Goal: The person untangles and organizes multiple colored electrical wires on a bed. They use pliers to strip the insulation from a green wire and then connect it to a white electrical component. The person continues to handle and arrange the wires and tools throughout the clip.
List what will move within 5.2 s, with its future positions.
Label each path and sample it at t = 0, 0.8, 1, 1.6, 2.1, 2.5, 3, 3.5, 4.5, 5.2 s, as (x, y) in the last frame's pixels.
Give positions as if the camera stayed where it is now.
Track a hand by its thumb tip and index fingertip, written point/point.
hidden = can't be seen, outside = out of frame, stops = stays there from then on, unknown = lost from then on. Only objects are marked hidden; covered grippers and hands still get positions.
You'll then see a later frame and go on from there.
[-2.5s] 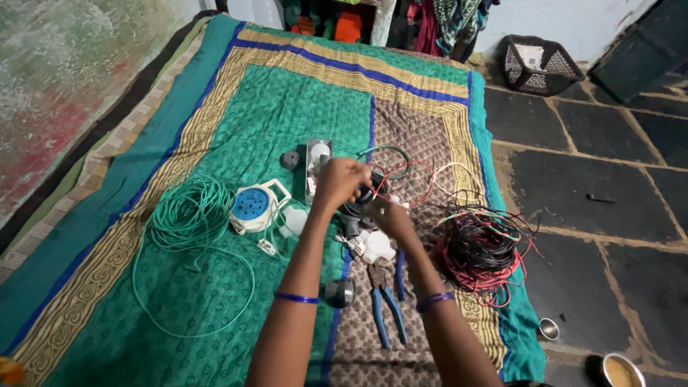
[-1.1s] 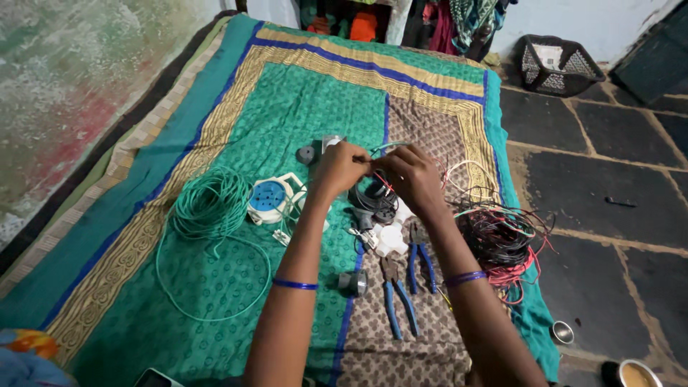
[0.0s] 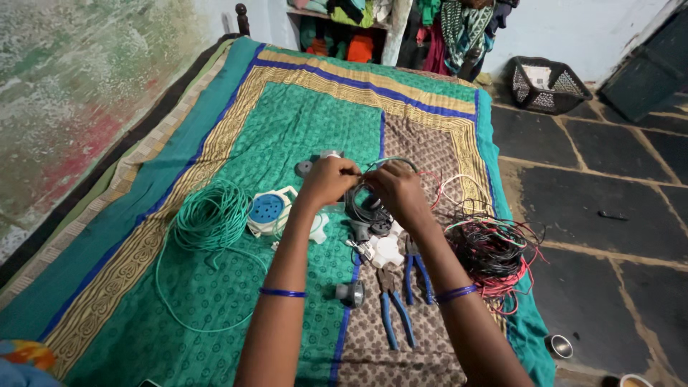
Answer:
short loose green wire: (286, 220) (284, 218) (312, 221) (343, 207) (350, 200) (363, 196) (370, 201) (364, 174) (359, 187) (356, 216)
left hand: (357, 180)/(358, 174) (356, 179)/(356, 174) (356, 179)/(357, 176) (343, 182)/(342, 176) (341, 188)/(337, 182) (330, 170)/(333, 169) (349, 162)/(358, 160) (355, 181)/(348, 157) (368, 171)/(373, 171) (368, 166)/(370, 164)
right hand: (365, 181)/(366, 175) (364, 182)/(362, 174) (364, 179)/(364, 174) (412, 136)/(406, 142) (479, 108)/(469, 115) (521, 107)/(501, 105) (401, 173)/(400, 192) (401, 175)/(395, 168) (392, 168)/(392, 141) (377, 161)/(380, 155)

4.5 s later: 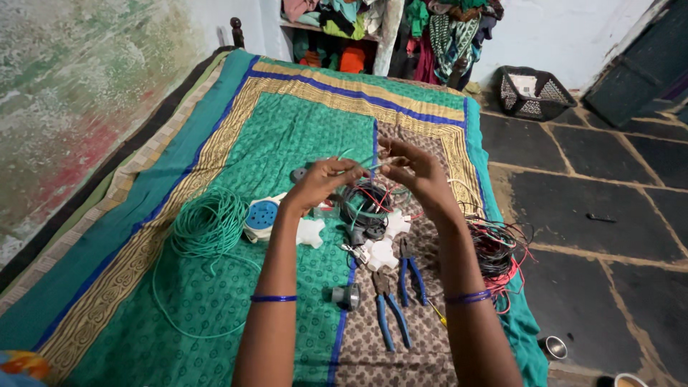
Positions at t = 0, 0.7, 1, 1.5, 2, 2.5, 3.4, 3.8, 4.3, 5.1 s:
short loose green wire: (353, 191) (351, 220) (348, 222) (347, 230) (347, 232) (347, 233) (352, 235) (349, 240) (349, 230) (349, 236)
left hand: (361, 175)/(366, 175) (361, 170)/(363, 168) (367, 174)/(369, 170) (377, 182)/(373, 177) (374, 175)/(371, 170) (381, 177)/(377, 172) (382, 175)/(379, 172) (388, 177)/(385, 172) (379, 174)/(377, 176) (380, 167)/(377, 172)
right hand: (384, 172)/(384, 146) (369, 165)/(372, 159) (381, 165)/(380, 157) (387, 164)/(379, 157) (381, 165)/(378, 169) (392, 158)/(385, 164) (391, 166)/(387, 169) (399, 162)/(395, 169) (414, 162)/(406, 160) (395, 174)/(389, 168)

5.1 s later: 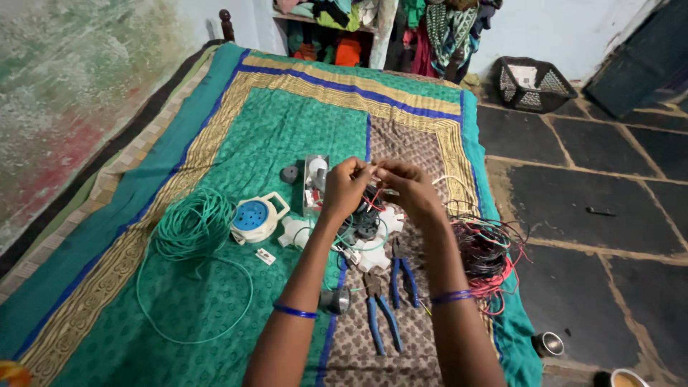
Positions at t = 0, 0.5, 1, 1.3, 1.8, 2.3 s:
short loose green wire: (339, 239) (338, 209) (339, 237) (348, 222) (343, 219) (339, 218)
pliers with dark blue handles: (400, 267) (400, 267) (409, 258) (420, 226) (392, 169) (383, 170)
left hand: (371, 168)/(368, 172) (313, 84)/(311, 93) (351, 177)/(356, 174) (340, 164)/(342, 162) (332, 141)/(332, 135) (343, 141)/(344, 134)
right hand: (385, 175)/(380, 168) (399, 256)/(409, 253) (396, 278)/(411, 274) (411, 244)/(410, 242) (397, 207)/(401, 193) (396, 206)/(396, 197)

